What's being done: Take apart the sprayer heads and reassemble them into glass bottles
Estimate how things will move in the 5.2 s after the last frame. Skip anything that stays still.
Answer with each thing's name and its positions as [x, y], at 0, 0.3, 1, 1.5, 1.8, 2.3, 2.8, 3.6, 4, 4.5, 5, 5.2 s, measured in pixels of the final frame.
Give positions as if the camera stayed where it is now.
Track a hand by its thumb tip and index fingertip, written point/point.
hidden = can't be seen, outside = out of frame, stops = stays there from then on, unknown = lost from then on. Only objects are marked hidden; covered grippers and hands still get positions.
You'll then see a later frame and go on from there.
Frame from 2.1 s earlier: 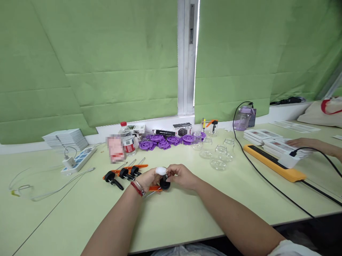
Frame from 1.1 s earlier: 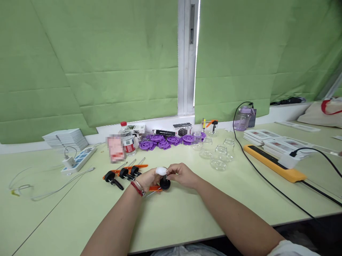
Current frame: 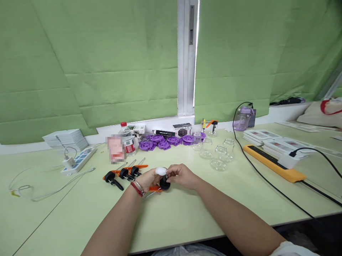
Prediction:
black and orange sprayer head: [164, 183] [164, 184] [165, 184] [165, 183] [165, 184] [164, 184] [165, 184] [165, 184] [165, 184] [166, 183] [167, 178] [166, 173]
left hand: [167, 172]/[172, 176] [167, 172]/[172, 176] [168, 172]/[172, 175] [168, 172]/[171, 176] [167, 172]/[168, 177] [167, 173]/[172, 176] [167, 172]/[172, 177] [167, 171]/[172, 177] [166, 170]/[168, 178] [164, 164]/[173, 174] [160, 158]/[174, 169] [162, 160]/[173, 166]
right hand: [166, 182]/[166, 177] [166, 183]/[168, 177] [167, 179]/[167, 178] [168, 179]/[167, 177] [168, 178]/[167, 177] [166, 183]/[167, 177] [167, 182]/[168, 177] [166, 182]/[169, 177] [166, 182]/[168, 176] [167, 178]/[168, 172] [167, 175]/[169, 172] [167, 172]/[168, 172]

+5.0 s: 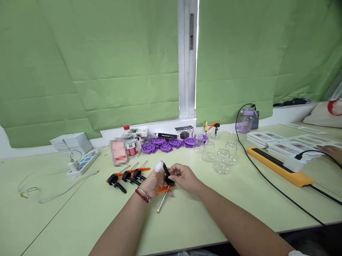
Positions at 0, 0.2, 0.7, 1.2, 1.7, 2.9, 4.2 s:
black and orange sprayer head: [169, 181] [168, 175] [166, 167] [166, 165] [168, 166] [168, 159] [163, 173]
left hand: [162, 161]/[176, 171] [164, 163]/[175, 169] [170, 168]/[169, 160] [172, 171]/[169, 159] [171, 174]/[169, 160] [170, 173]/[164, 155] [167, 174]/[164, 171]
right hand: [169, 178]/[171, 175] [169, 175]/[170, 174] [174, 168]/[173, 176] [175, 174]/[173, 174] [173, 177]/[173, 176] [176, 170]/[174, 173] [174, 175]/[172, 177]

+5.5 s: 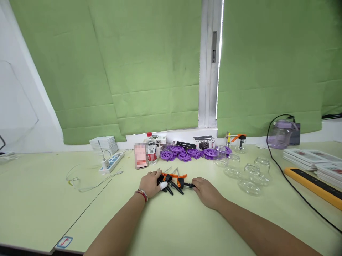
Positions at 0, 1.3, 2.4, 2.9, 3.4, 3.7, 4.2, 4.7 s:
black and orange sprayer head: [181, 183] [190, 178] [194, 180] [185, 173] [165, 170] [168, 171] [174, 174] [181, 180]
black and orange sprayer head: [169, 178] [178, 174] [178, 175] [178, 175] [178, 175] [178, 175] [178, 175] hidden
black and orange sprayer head: [161, 180] [171, 174] stops
black and orange sprayer head: [158, 183] [168, 178] [160, 177] stops
clear glass bottle: [251, 180] [251, 180] [248, 179] [246, 179] [224, 170] [217, 162] [208, 178] [202, 181]
left hand: [167, 182]/[163, 170] [175, 177]/[170, 166] [195, 185]/[196, 178] [189, 179]/[190, 168] [172, 173]/[169, 165] [173, 175]/[171, 166] [178, 180]/[177, 169] [187, 188]/[186, 174]
right hand: [195, 187]/[191, 187] [204, 184]/[200, 180] [244, 188]/[256, 179] [242, 189]/[252, 179] [224, 178]/[227, 163] [222, 161]/[222, 156] [213, 172]/[210, 167] [208, 176]/[205, 170]

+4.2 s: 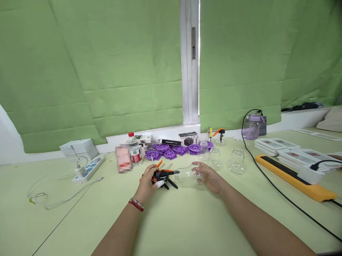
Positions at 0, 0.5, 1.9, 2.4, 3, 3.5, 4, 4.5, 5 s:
black and orange sprayer head: [158, 175] [165, 181] [166, 185] [167, 187] [166, 187] stops
clear glass bottle: [191, 176] [186, 180] [184, 182] [186, 187] [184, 186] [183, 184] [181, 181] [182, 183] [182, 184]
left hand: [162, 181]/[161, 169] [172, 188]/[170, 174] [167, 175]/[169, 180] [166, 174]/[169, 180] [167, 175]/[166, 179] [167, 175]/[167, 179] stops
right hand: [196, 169]/[194, 164] [191, 173]/[188, 167] [191, 177]/[186, 170] [189, 175]/[187, 177] [190, 175]/[185, 171] [190, 173]/[185, 181] [188, 180]/[185, 170] [190, 180]/[186, 168] [190, 175]/[185, 172]

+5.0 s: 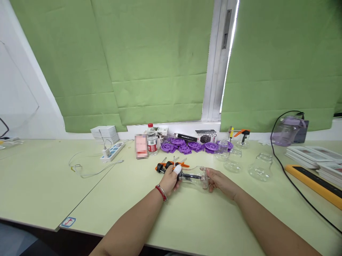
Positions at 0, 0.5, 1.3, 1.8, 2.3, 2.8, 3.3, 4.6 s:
left hand: [181, 165]/[180, 170] [177, 163]/[181, 170] [176, 162]/[182, 169] stops

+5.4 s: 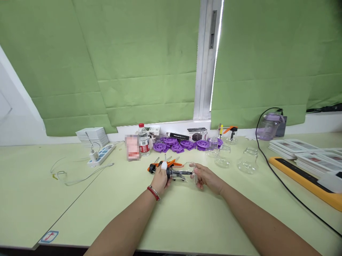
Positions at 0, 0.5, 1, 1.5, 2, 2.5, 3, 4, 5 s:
black and orange sprayer head: [169, 173] [170, 173] [166, 162] [119, 151] [111, 157] stops
clear glass bottle: [187, 174] [188, 175] [184, 174] [122, 165] [115, 170] [116, 170] [119, 172] stops
clear glass bottle: [223, 158] [223, 158] [223, 158] [223, 158] [223, 158] [225, 156] [224, 154] [213, 152] [207, 165]
left hand: [167, 160]/[173, 170] [167, 161]/[174, 167] [184, 179]/[180, 165] [131, 157]/[124, 156] [125, 165]/[116, 165] [125, 157]/[103, 162] [170, 169]/[174, 161] [170, 170]/[167, 159] [173, 171]/[169, 159]
right hand: [194, 168]/[189, 166] [195, 167]/[191, 172] [195, 167]/[183, 171] [218, 154]/[215, 156] [231, 158]/[240, 153] [219, 161]/[232, 154] [216, 161]/[230, 156] [210, 162]/[214, 151] [211, 165]/[209, 157]

